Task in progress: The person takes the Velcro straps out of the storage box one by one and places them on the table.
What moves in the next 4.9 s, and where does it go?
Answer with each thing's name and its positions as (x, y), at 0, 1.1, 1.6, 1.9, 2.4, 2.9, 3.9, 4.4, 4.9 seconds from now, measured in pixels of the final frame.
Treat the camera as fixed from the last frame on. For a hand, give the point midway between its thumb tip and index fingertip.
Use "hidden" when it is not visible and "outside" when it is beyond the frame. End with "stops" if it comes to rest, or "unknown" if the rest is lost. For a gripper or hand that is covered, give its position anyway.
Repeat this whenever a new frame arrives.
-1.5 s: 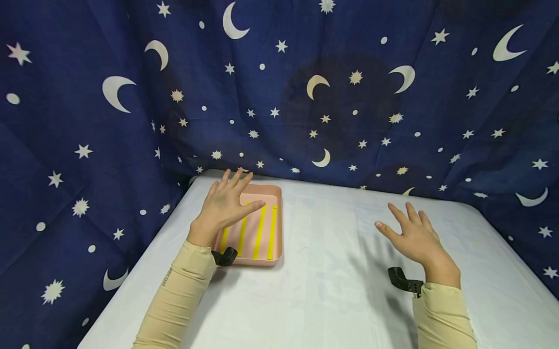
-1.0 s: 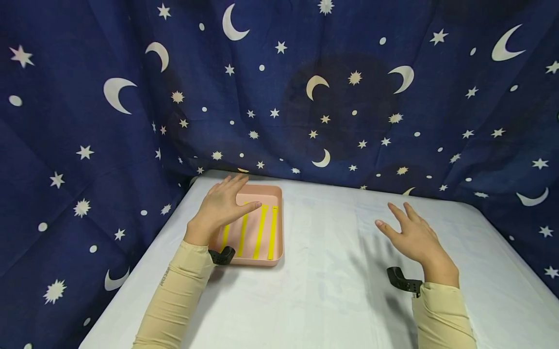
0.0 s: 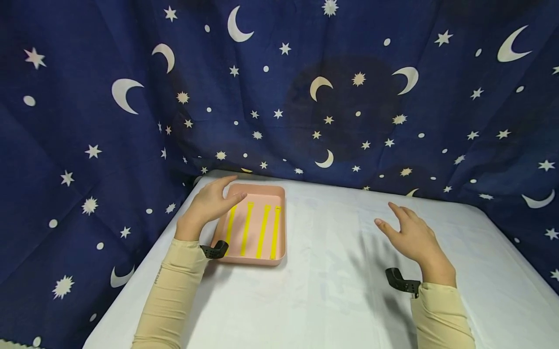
pink plastic storage tray: (252, 224) (252, 224) (252, 224) (250, 225) (251, 224) (250, 224) (257, 225) (265, 227) (271, 227)
left hand: (250, 185) (239, 194) (238, 199) (236, 201) (235, 204) (234, 207) (240, 208) (246, 210) (252, 211)
right hand: (393, 210) (375, 212) (372, 214) (371, 216) (368, 217) (367, 219) (362, 222) (357, 227) (352, 231)

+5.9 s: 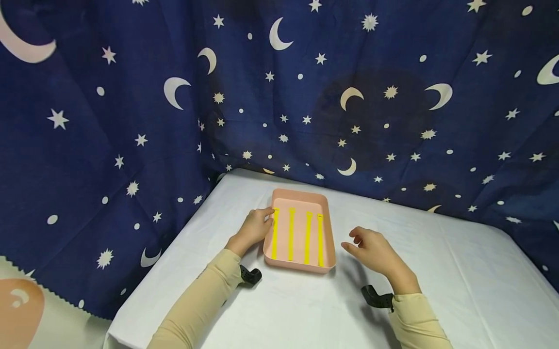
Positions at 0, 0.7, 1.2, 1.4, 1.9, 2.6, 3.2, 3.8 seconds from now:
yellow Velcro strap: (292, 235) (292, 235) (292, 235) (292, 235) (292, 235) (292, 235) (279, 234) (278, 233)
right hand: (355, 243) (341, 242) (320, 239) (315, 239) (304, 241) (302, 248) stops

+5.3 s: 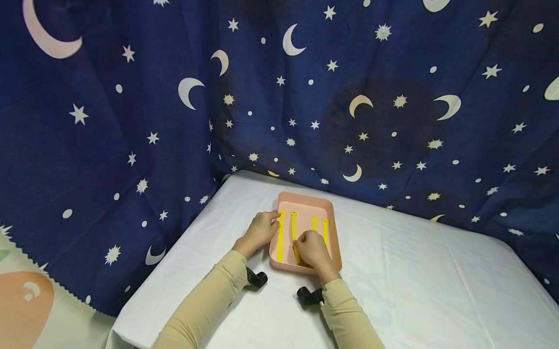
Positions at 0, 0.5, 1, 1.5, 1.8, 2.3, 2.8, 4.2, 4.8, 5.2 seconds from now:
yellow Velcro strap: (294, 237) (294, 236) (298, 237) (299, 237) (299, 236) (300, 236) (302, 235) (309, 235) stops
right hand: (306, 246) (306, 244) (308, 243) (310, 243) (310, 242) (311, 241) (313, 241) (320, 241) stops

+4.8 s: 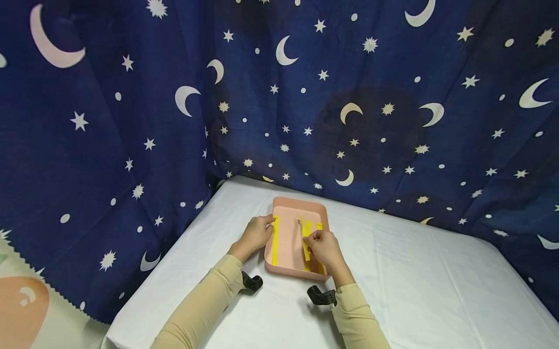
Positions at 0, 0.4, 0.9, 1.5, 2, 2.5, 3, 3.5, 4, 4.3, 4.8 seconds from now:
yellow Velcro strap: (305, 238) (306, 238) (308, 237) (310, 236) (311, 235) (312, 235) (315, 234) (317, 234) (319, 233) stops
right hand: (316, 243) (317, 243) (318, 241) (320, 240) (321, 240) (323, 239) (325, 238) (328, 238) (330, 237) stops

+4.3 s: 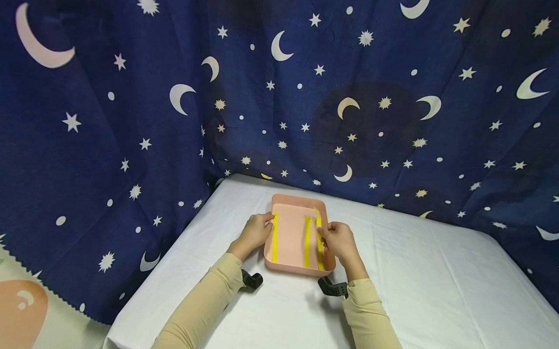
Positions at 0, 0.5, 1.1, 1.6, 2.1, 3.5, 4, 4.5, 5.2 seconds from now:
yellow Velcro strap: (320, 229) (320, 228) (323, 227) (325, 228) (325, 228) (328, 228) stops
right hand: (330, 233) (331, 232) (334, 231) (335, 231) (335, 231) (338, 231) stops

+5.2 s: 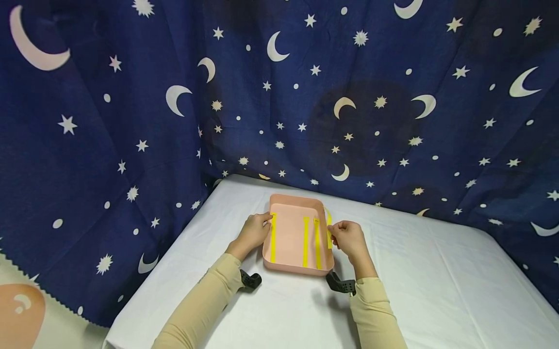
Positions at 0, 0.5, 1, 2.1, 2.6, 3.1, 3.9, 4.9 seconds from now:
right hand: (340, 230) (341, 230) (342, 231) (344, 233) (345, 235) (345, 238) (343, 242) (342, 250)

